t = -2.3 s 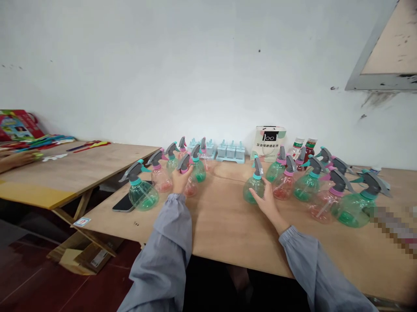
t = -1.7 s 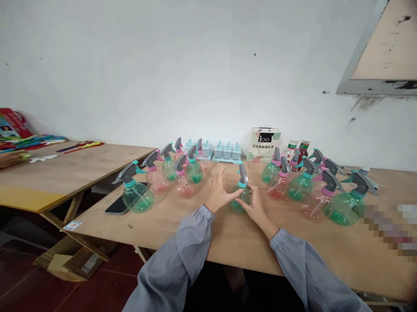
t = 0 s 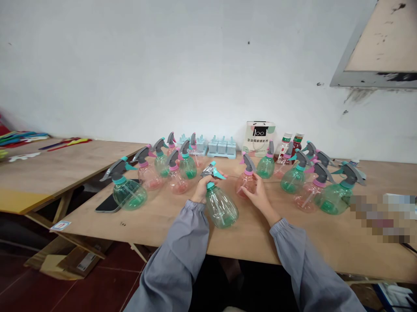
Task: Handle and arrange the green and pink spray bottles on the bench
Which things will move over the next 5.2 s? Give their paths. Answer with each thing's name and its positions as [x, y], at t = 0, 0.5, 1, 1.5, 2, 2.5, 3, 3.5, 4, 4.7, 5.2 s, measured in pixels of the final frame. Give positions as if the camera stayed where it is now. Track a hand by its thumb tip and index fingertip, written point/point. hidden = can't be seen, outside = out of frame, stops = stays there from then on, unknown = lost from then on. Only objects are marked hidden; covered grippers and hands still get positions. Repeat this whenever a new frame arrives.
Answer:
green spray bottle with teal collar: [220, 203] [222, 201] [219, 200] [208, 198] [158, 198] stops
pink spray bottle: [246, 182] [246, 182] [246, 182] [246, 183] [246, 182] [247, 182] [245, 183] [225, 191] [222, 195] [220, 197] [221, 199]
green spray bottle with pink collar: [266, 166] [266, 166] [266, 166] [266, 166] [266, 166] [266, 166] [266, 166] [266, 166] [265, 165] [255, 181] [255, 181]
left hand: [215, 179]/[220, 177] [216, 179]/[221, 176] [212, 177]/[216, 175] [210, 175]/[211, 170] [159, 177]/[156, 179] [167, 175]/[155, 166] [180, 185]/[167, 168] [234, 172]/[229, 164] [219, 168]/[223, 166] [213, 174]/[216, 171] [215, 174]/[220, 169]
right hand: [242, 187]/[251, 173] [242, 187]/[251, 173] [241, 187]/[251, 173] [242, 188]/[251, 173] [242, 187]/[252, 173] [242, 187]/[252, 173] [239, 188]/[250, 175] [240, 187]/[245, 176] [257, 164]/[273, 160] [249, 187]/[262, 174] [249, 187]/[262, 174]

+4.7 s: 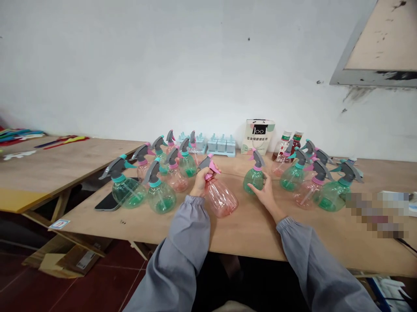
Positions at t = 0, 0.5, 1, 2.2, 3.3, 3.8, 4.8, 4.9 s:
pink spray bottle: [220, 195] [221, 196] [224, 196] [216, 184] [215, 157] [216, 154] stops
green spray bottle with pink collar: [254, 179] [254, 179] [254, 178] [254, 179] [247, 183] [242, 184] [223, 196] [224, 196]
pink spray bottle: [308, 192] [308, 192] [308, 192] [308, 192] [308, 192] [308, 192] [283, 188] [273, 186]
left hand: [212, 171]/[216, 169] [214, 172]/[220, 167] [216, 173]/[217, 171] [222, 170]/[220, 167] [219, 160]/[209, 150] [242, 173]/[230, 158] [227, 173]/[229, 167] [227, 175]/[228, 167]
right hand: [249, 184]/[261, 172] [249, 184]/[261, 172] [248, 185]/[261, 172] [248, 184]/[259, 173] [241, 188]/[252, 175] [234, 191]/[247, 176] [277, 185]/[296, 175] [266, 184]/[284, 172]

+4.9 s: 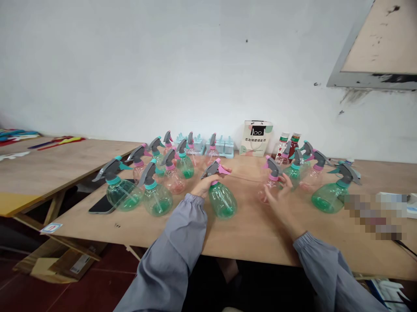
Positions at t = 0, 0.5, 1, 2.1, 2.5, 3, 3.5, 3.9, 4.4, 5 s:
green spray bottle with pink collar: [222, 198] [224, 201] [228, 197] [213, 182] [208, 169] stops
pink spray bottle: [271, 187] [256, 182] [257, 183] [254, 184] [254, 184] [253, 184] [252, 184] [239, 187] [232, 191] [225, 195]
green spray bottle with teal collar: [291, 174] [291, 174] [291, 174] [291, 174] [291, 174] [291, 174] [291, 174] [291, 174] [291, 174] [270, 178]
left hand: [224, 177]/[226, 168] [224, 180]/[226, 174] [221, 178]/[221, 174] [214, 167]/[211, 167] [214, 152]/[211, 146] [218, 154]/[205, 141] [224, 165]/[201, 151] [250, 185]/[234, 165] [239, 182]/[229, 164] [231, 177]/[232, 167]
right hand: [264, 186]/[282, 174] [251, 183]/[267, 168] [251, 185]/[269, 170] [250, 186]/[263, 172] [250, 187]/[259, 173] [249, 187]/[259, 173] [247, 188]/[257, 174] [244, 193]/[243, 180] [288, 173]/[305, 168] [263, 180]/[275, 170]

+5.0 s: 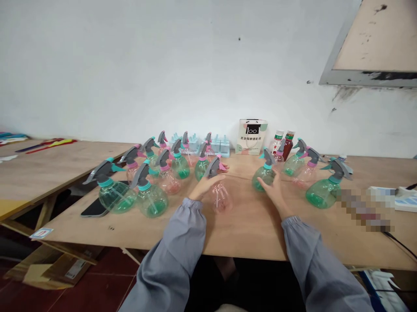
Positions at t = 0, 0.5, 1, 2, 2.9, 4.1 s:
pink spray bottle: [220, 194] [218, 199] [221, 196] [222, 197] [192, 184] [193, 183]
green spray bottle with teal collar: [265, 176] [250, 183] [249, 182] [249, 183] [249, 183] [235, 195]
left hand: [226, 176]/[227, 166] [218, 180]/[221, 175] [222, 180]/[222, 177] [221, 177]/[224, 176] [201, 165]/[198, 167] [239, 181]/[229, 166]
right hand: [259, 178]/[271, 168] [245, 186]/[255, 173] [245, 187]/[254, 173] [245, 187]/[254, 173] [245, 188]/[254, 173] [231, 207]/[235, 185]

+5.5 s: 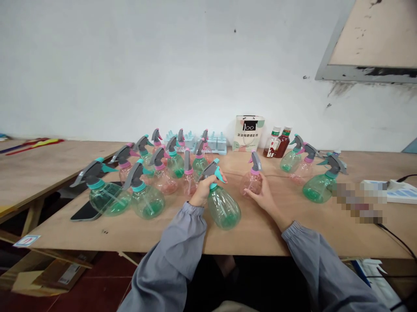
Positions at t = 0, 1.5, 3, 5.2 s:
green spray bottle with teal collar: [223, 205] [224, 206] [180, 201] [180, 201]
green spray bottle with teal collar: [320, 185] [320, 185] [320, 185] [258, 175]
left hand: [220, 179]/[225, 176] [220, 179]/[224, 178] [208, 191]/[185, 174] unknown
right hand: [245, 190]/[257, 171] [243, 193]/[255, 172] [242, 193]/[253, 174] [255, 174]/[263, 165]

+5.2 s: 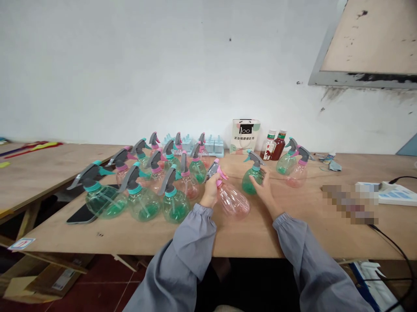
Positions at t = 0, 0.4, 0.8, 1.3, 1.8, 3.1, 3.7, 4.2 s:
pink spray bottle: hidden [232, 199] [231, 196] [230, 197] [224, 188] hidden [222, 155] [222, 155]
green spray bottle with teal collar: [253, 178] [254, 178] [254, 179] [254, 179] [253, 179] [248, 181] [236, 186] [225, 200]
right hand: [250, 176]/[258, 168] [250, 177]/[258, 168] [250, 177]/[259, 168] [251, 177]/[258, 168] [251, 177]/[258, 168] [245, 180]/[252, 172] [231, 192]/[239, 175] [289, 166]/[316, 166]

